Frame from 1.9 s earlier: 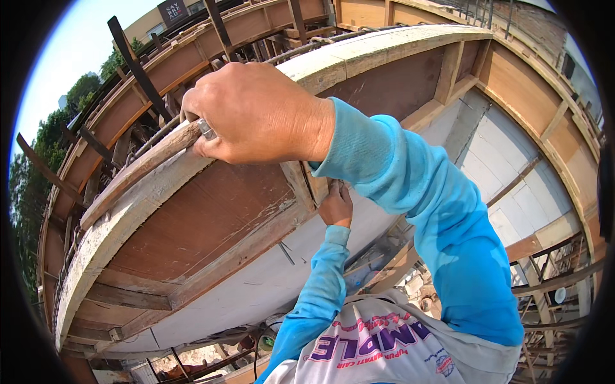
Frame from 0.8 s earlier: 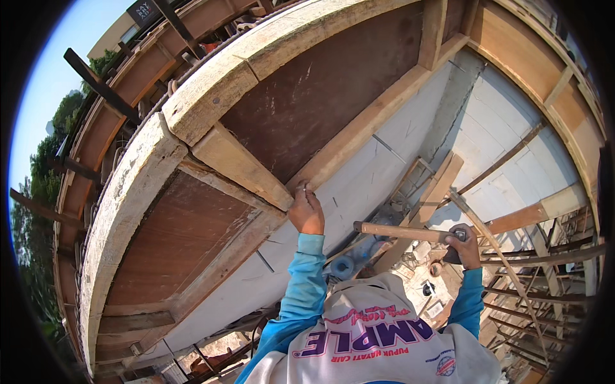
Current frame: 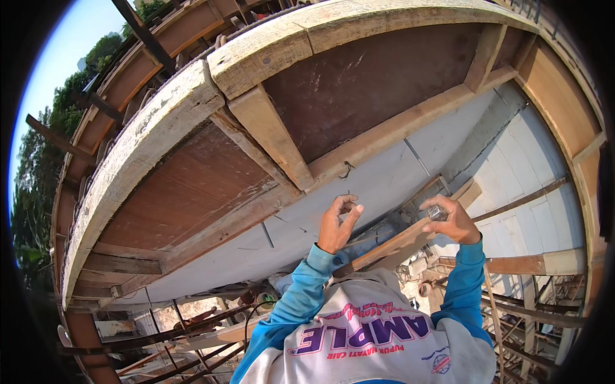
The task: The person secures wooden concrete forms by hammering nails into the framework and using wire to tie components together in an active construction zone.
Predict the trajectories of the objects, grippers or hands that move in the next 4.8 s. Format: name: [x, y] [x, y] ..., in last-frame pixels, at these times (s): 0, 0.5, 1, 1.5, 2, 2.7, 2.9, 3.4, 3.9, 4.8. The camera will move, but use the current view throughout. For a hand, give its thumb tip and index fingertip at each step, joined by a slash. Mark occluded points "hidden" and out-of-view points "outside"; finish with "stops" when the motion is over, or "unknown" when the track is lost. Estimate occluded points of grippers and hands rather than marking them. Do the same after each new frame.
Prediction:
hatchet with wooden handle: [408, 235] [405, 196] [384, 173] [350, 165] [373, 170] [361, 180] [387, 192] [374, 188] [378, 194] [384, 201]
left hand: [362, 212]/[354, 200] [396, 230]/[387, 220] [350, 179]/[337, 161] [336, 173]/[331, 164] [336, 170]/[331, 163] [337, 169]/[332, 163] [339, 169]/[333, 164] [344, 185]/[332, 177] [308, 187]/[323, 176] [308, 187]/[322, 177]
right hand: [425, 232]/[425, 209] [415, 215]/[429, 200] [368, 181]/[374, 177] [336, 167]/[341, 163] [363, 178]/[366, 171] [356, 188]/[357, 173] [361, 193]/[364, 178] [368, 196]/[370, 190] [366, 229]/[367, 229] [362, 223]/[374, 214]

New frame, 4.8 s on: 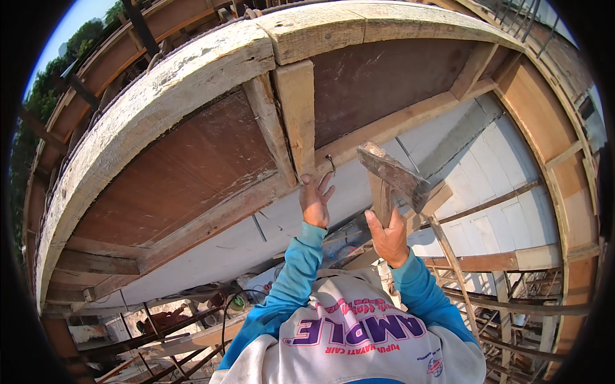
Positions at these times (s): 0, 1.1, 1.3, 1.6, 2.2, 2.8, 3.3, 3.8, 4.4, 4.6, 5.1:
hatchet with wooden handle: [383, 192] [359, 182] [395, 208] [382, 180] [346, 182] [373, 204] [360, 172] [375, 152] [382, 216] [380, 249] [422, 190]
left hand: [305, 178]/[315, 170] [306, 179]/[313, 170] [315, 181]/[318, 175] [319, 157]/[331, 150] [317, 158]/[323, 153] [315, 160]/[320, 153] [317, 158]/[322, 152] [313, 153]/[318, 148] [315, 158]/[320, 153] [316, 156]/[321, 152] [319, 184]/[330, 183]
right hand: [364, 213]/[373, 205] [359, 210]/[369, 211] [361, 206]/[369, 204] [366, 204]/[373, 204] [358, 199]/[366, 199] [371, 197]/[379, 194] [367, 191]/[374, 192] [379, 186]/[384, 187] [380, 241]/[385, 239] [376, 274]/[378, 271] [419, 214]/[419, 212]

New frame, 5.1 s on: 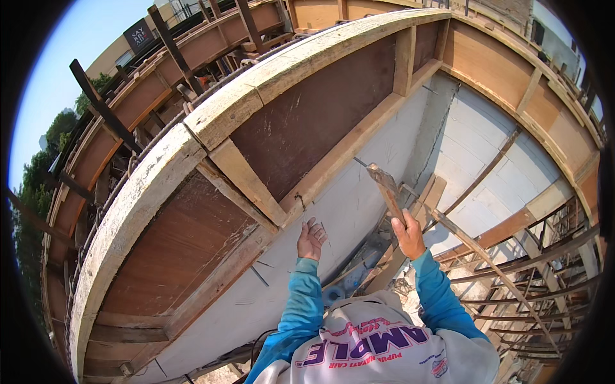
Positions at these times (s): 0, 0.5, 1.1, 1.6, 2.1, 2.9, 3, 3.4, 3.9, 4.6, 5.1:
hatchet with wooden handle: [390, 197] [337, 48] [287, 47] hidden hidden hidden hidden hidden hidden hidden hidden
left hand: [303, 225]/[313, 221] [304, 296]/[307, 295] [306, 330]/[308, 330] [318, 336]/[322, 336] [312, 344]/[316, 345] [352, 383]/[351, 380] [353, 374]/[358, 373] outside outside outside outside
right hand: [393, 219]/[396, 217] [362, 64]/[362, 40] [314, 42]/[314, 31] unknown

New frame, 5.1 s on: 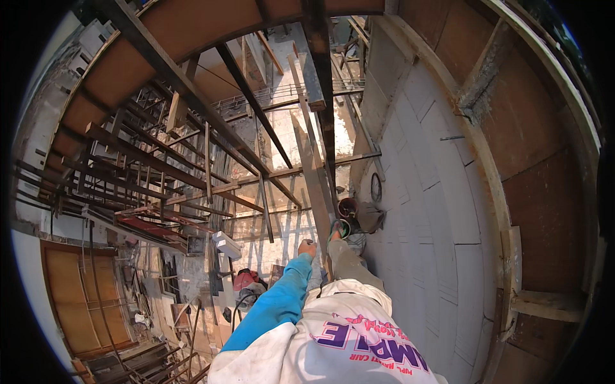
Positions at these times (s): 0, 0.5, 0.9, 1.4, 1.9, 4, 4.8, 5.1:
bundle of tie wire: hidden outside outside outside outside [268, 86] [270, 92] [272, 90]
left hand: [316, 243]/[311, 241] [294, 187]/[292, 187] [269, 94]/[265, 92] outside outside [276, 91]/[270, 90] stops
right hand: [483, 358]/[483, 361] [427, 277]/[421, 282] [352, 122]/[351, 124] [365, 165]/[366, 169] [367, 175]/[367, 178] [272, 36]/[273, 31] [275, 47]/[275, 41] [280, 48]/[278, 41]

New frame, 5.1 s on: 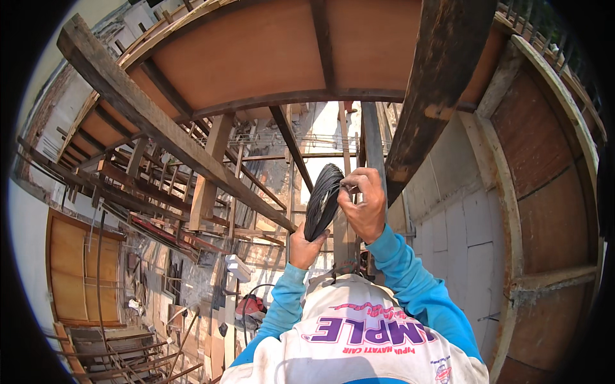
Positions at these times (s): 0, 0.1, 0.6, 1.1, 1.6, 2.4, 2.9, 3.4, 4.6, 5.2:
bundle of tie wire: [322, 202] [323, 204] [327, 206] [327, 209] [325, 220] [277, 221] [220, 12] outside outside outside
thin strands of tie wire: hidden hidden hidden hidden hidden [521, 240] [507, 303] [476, 292] [451, 266] [424, 261]
left hand: [327, 231]/[320, 223] [328, 233]/[321, 224] [332, 234]/[326, 226] [333, 238]/[325, 229] [329, 248]/[324, 237] [286, 246]/[280, 240] [214, 31]/[220, 35] outside [451, 261]/[452, 275] [439, 211]/[442, 222]
right hand: [348, 189]/[349, 181] [350, 191]/[350, 184] [353, 194]/[356, 184] [349, 199]/[353, 187] [344, 224]/[338, 217] [547, 243]/[546, 243] [535, 291]/[534, 286] [475, 293]/[473, 291] [450, 275]/[457, 266] [410, 300]/[406, 298]

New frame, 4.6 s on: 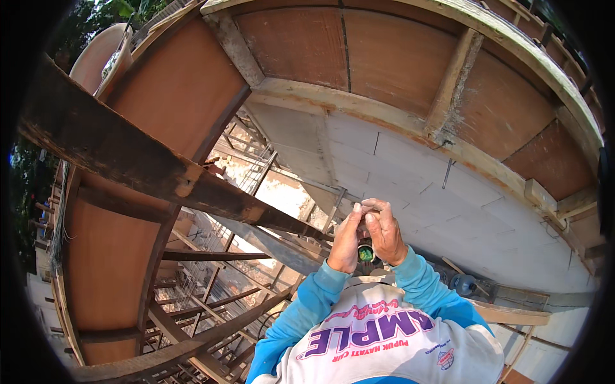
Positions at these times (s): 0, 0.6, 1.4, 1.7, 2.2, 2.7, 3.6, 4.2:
thin strands of tie wire: [363, 209] [350, 223] [345, 194] [351, 177] [359, 188] [372, 201] [387, 211] [375, 198]
left hand: [357, 209]/[376, 209] [310, 189]/[322, 189] [338, 193]/[348, 195] [351, 195]/[359, 197] [357, 193]/[361, 191] [368, 205]/[370, 200] [371, 214]/[377, 207] [368, 203]/[370, 201]
right hand: [370, 217]/[367, 203] [382, 250]/[380, 251] [363, 209]/[358, 203] [351, 165]/[344, 159] [361, 180]/[360, 179] [382, 194]/[391, 190] [394, 206]/[393, 214] [393, 197]/[382, 195]

